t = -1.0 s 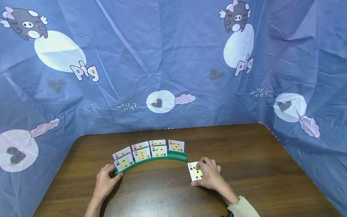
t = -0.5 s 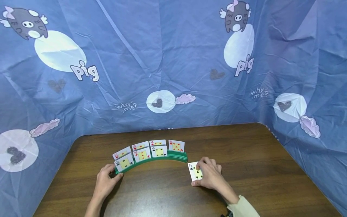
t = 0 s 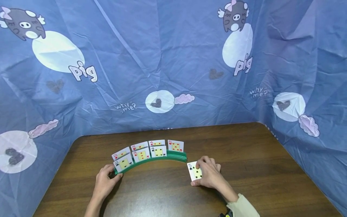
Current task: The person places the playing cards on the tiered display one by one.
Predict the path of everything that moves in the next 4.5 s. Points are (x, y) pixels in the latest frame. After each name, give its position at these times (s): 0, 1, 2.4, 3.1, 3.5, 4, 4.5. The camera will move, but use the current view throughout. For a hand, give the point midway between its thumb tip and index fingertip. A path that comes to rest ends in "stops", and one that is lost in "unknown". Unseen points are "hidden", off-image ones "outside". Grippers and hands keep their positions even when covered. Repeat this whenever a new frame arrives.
five of spades playing card: (196, 171) (198, 171) (201, 174) (205, 164) (205, 160) (199, 153) (188, 150)
right hand: (191, 173) (191, 168) (198, 164) (205, 154) (206, 151) (201, 145) (190, 143)

